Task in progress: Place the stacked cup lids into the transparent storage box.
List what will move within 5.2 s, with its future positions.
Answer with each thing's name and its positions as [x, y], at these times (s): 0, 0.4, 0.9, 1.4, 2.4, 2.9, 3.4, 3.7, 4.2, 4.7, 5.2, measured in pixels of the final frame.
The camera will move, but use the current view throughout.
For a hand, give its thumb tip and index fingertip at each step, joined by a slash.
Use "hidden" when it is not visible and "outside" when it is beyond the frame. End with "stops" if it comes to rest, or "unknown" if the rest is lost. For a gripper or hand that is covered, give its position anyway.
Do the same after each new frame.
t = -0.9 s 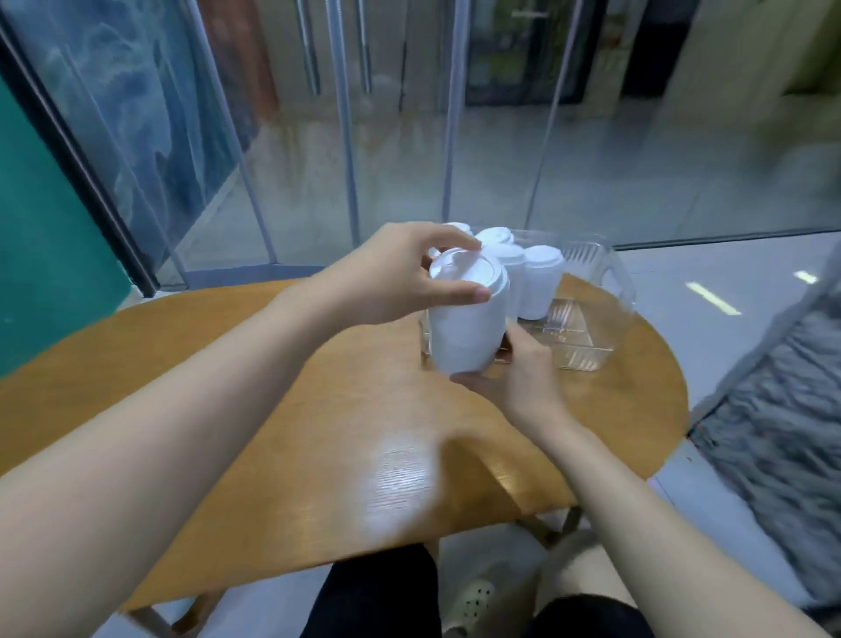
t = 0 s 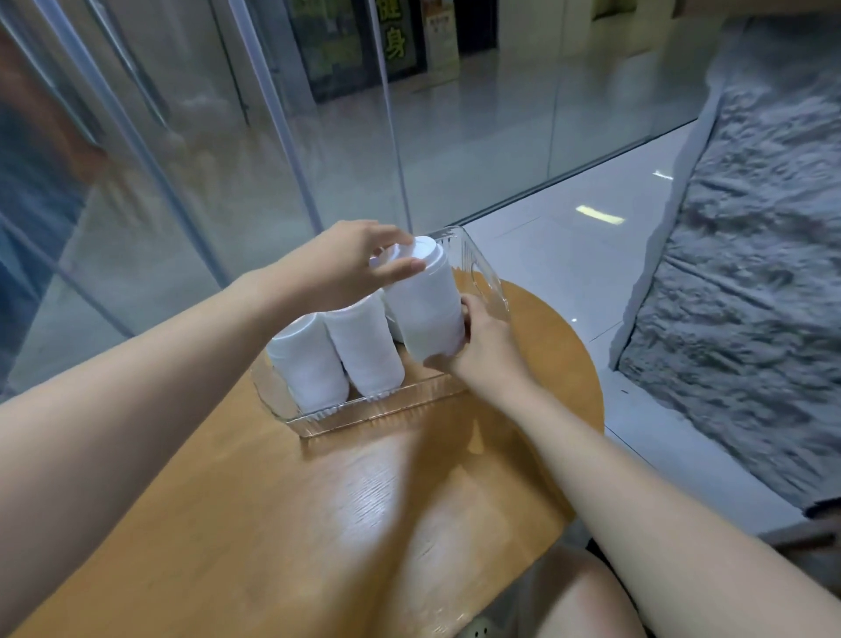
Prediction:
tall stack of white cup lids: [426, 303] [418, 303] [413, 313] [416, 326] [409, 332] stops
small stack of white cup lids: hidden hidden hidden hidden hidden [388, 380] [400, 379] [407, 377] [397, 368] [359, 316] [343, 283]
left hand: [420, 262]/[408, 249] [422, 269]/[407, 259] [422, 278]/[406, 264] [424, 301]/[406, 281] [390, 347]/[392, 295] [365, 405]/[354, 362] [384, 381]/[378, 360] [400, 379]/[396, 362] [392, 375]/[389, 364] [361, 356]/[344, 280] [363, 312]/[333, 261]
right hand: [424, 360]/[448, 302] [420, 362]/[439, 300] [414, 365]/[434, 309] [426, 367]/[431, 329] [439, 390]/[463, 386] [429, 397]/[447, 385] [409, 378]/[422, 354] [415, 381]/[418, 360] [404, 379]/[408, 354] [377, 315]/[385, 320] [360, 281]/[372, 263]

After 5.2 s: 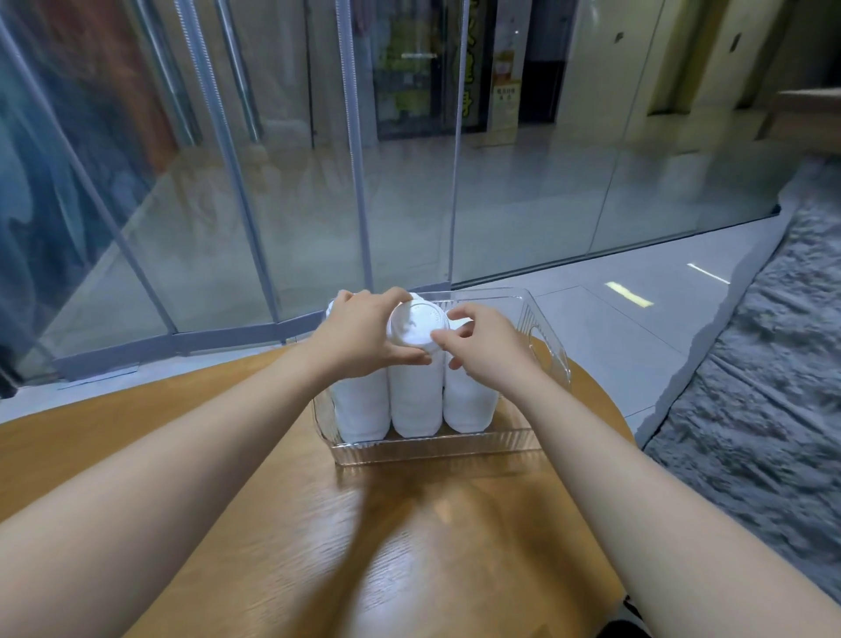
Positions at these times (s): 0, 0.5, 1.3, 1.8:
left hand: [433, 355]/[409, 300] [430, 353]/[408, 312] [404, 360]/[393, 313] [373, 474]/[377, 445]
right hand: [437, 326]/[447, 310] [423, 350]/[435, 325] [445, 364]/[452, 352] [478, 441]/[481, 442]

